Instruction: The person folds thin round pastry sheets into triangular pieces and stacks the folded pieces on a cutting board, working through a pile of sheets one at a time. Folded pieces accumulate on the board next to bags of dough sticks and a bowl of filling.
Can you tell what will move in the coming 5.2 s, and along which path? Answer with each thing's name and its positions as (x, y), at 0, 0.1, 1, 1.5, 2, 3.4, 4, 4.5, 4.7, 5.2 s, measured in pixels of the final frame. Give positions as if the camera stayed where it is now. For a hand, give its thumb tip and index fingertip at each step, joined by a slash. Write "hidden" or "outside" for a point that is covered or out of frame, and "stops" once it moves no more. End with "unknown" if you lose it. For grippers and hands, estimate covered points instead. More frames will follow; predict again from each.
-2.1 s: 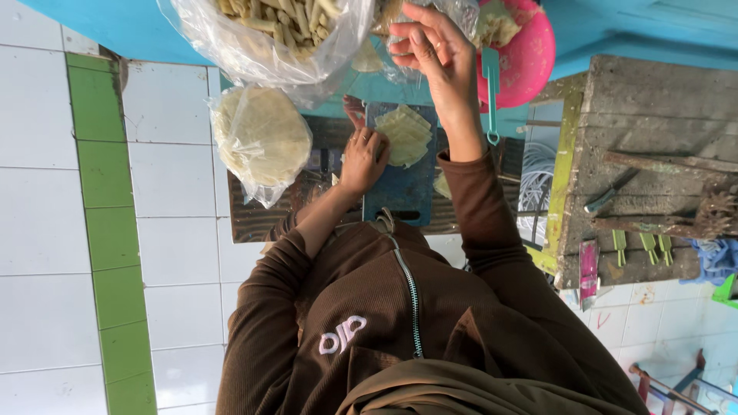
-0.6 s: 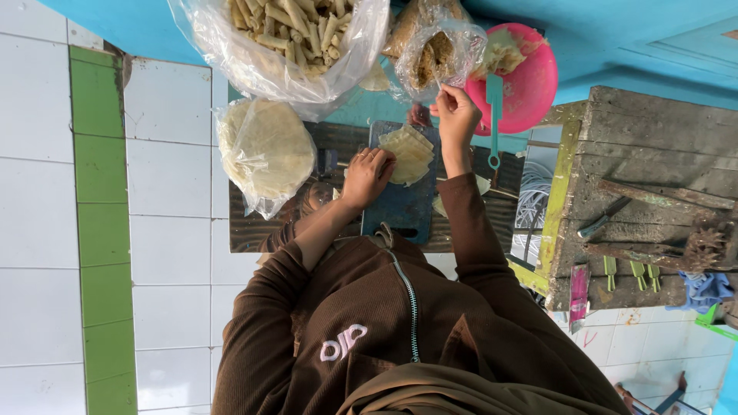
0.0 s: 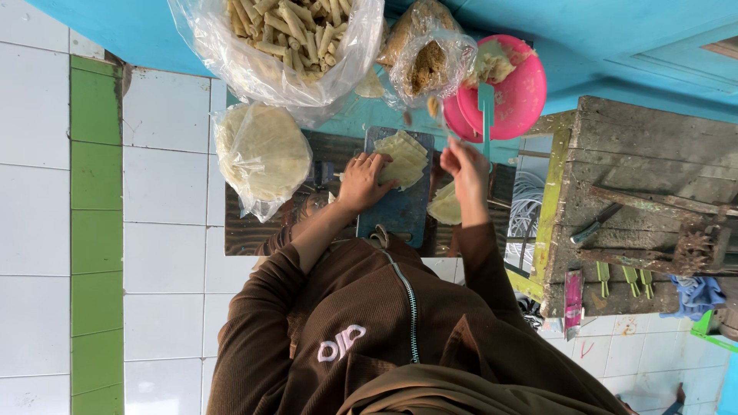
small clear plastic spoon: (439, 119) (425, 155) (408, 183) (409, 186) (438, 76) (420, 77) stops
left hand: (395, 181)/(389, 160) (398, 184)/(389, 159) (401, 187)/(386, 157) (379, 187)/(374, 165) (379, 182)/(375, 161) (381, 186)/(376, 162) (377, 186)/(372, 163) (380, 193)/(379, 171) (379, 192)/(382, 178) (382, 188)/(384, 185)
right hand: (454, 145)/(450, 141) (445, 176)/(441, 171) (429, 196)/(427, 188) (429, 199)/(429, 190) (457, 99)/(456, 92) (404, 185)/(398, 163) (416, 196)/(414, 175) (405, 179)/(416, 177) (402, 182)/(414, 171) (405, 185)/(401, 175)

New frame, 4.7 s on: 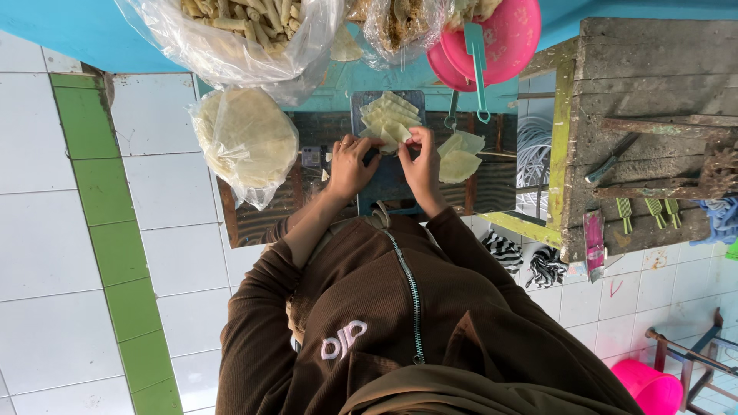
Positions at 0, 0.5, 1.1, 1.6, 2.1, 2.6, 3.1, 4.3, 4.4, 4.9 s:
left hand: (379, 158)/(380, 143) (381, 153)/(382, 150) (382, 154)/(384, 149) (377, 135)/(375, 129) (384, 147)/(378, 129) (381, 144)/(378, 129) (379, 152)/(377, 132) (380, 146)/(383, 140) (382, 146)/(384, 138) (383, 140)/(379, 137)
right hand: (401, 144)/(411, 131) (404, 147)/(398, 137) (403, 149)/(401, 138) (392, 143)/(395, 140) (405, 137)/(398, 133) stops

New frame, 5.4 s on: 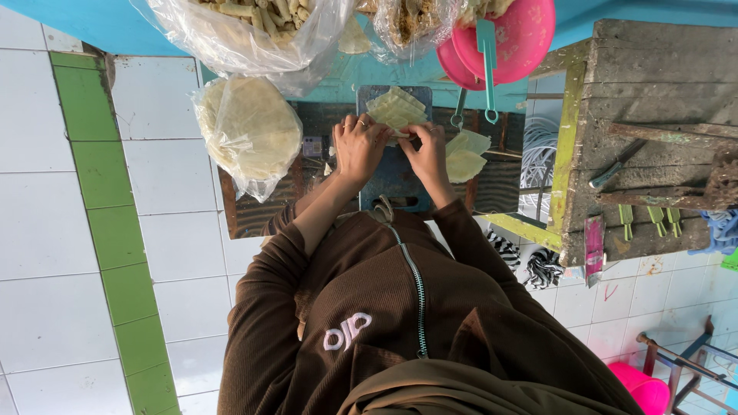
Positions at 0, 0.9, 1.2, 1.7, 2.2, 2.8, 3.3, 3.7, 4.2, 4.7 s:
small clear plastic spoon: (411, 20) (411, 20) (411, 20) (411, 20) (411, 20) (411, 20) (411, 20) (424, 14) (422, 15) (417, 75)
thin pastry wrapper: (397, 133) (396, 127) (396, 126) (397, 120) (422, 126) (354, 14) hidden hidden hidden hidden
left hand: (391, 132)/(385, 130) (386, 129)/(383, 125) (392, 120)/(383, 115) (390, 120)/(385, 114) (385, 126)/(376, 115) (387, 122)/(376, 113) stops
right hand: (401, 141)/(406, 132) (407, 125)/(405, 122) (401, 129)/(406, 125) (407, 120)/(406, 114) (430, 130)/(429, 121) (422, 31)/outside (410, 44)/(426, 29) (423, 29)/(423, 19) (423, 18)/(427, 13) (440, 99)/(436, 97)

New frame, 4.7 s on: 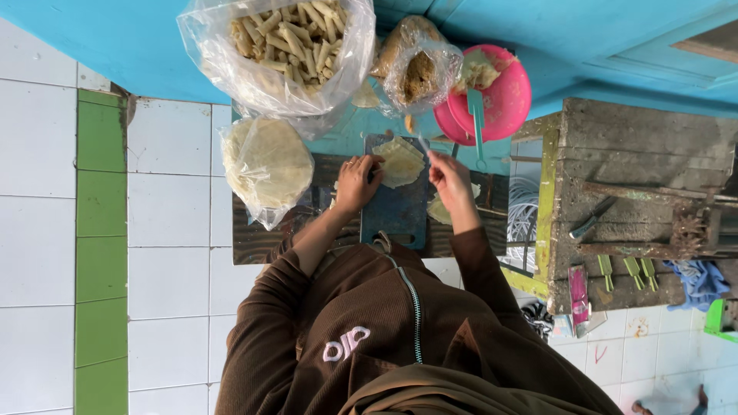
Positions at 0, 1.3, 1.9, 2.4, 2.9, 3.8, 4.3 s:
small clear plastic spoon: (416, 133) (420, 152) (415, 79) stops
left hand: (382, 174)/(381, 161) (385, 186)/(379, 163) (382, 190)/(385, 169) (383, 180)/(380, 176) stops
right hand: (433, 156)/(430, 153) (436, 171)/(435, 163) (416, 156)/(423, 155) (399, 199)/(400, 192) (412, 176)/(414, 177) (408, 170)/(410, 170) (398, 183)/(398, 173)

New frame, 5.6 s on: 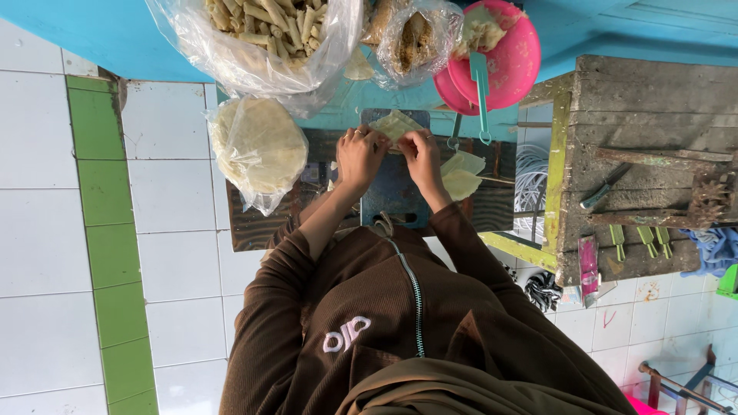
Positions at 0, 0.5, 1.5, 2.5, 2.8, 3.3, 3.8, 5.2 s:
small clear plastic spoon: (413, 40) (413, 40) (413, 40) (413, 40) (413, 40) (422, 42) (422, 47) (414, 147)
thin pastry wrapper: (393, 142) (392, 142) (399, 131) (395, 129) (409, 128) hidden hidden hidden
left hand: (388, 143)/(382, 140) (386, 142)/(383, 140) (392, 130)/(388, 127) (387, 137)/(379, 126) (387, 134)/(382, 129) (389, 134)/(385, 131) (392, 138)/(387, 134) (399, 151)/(384, 122)
right hand: (401, 143)/(403, 138) (400, 141)/(400, 137) (405, 131)/(407, 125) (414, 133)/(410, 124) (420, 127)/(413, 124) (421, 51)/(422, 46) (422, 48)/(424, 43) (431, 164)/(429, 156)

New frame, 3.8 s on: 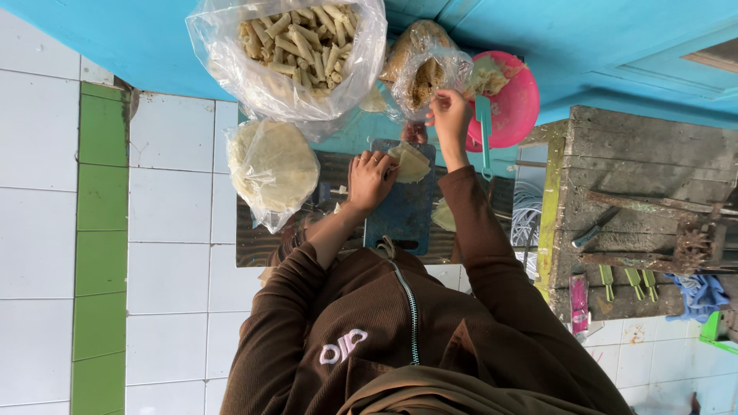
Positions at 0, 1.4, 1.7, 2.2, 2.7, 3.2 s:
small clear plastic spoon: (430, 89) (416, 179) (415, 178) (439, 124) (425, 102) (425, 102)
right hand: (430, 90)/(431, 85) (431, 196)/(430, 188) (431, 194)/(432, 186) (452, 147)/(450, 144) (423, 161)/(436, 159) (408, 177)/(419, 164)

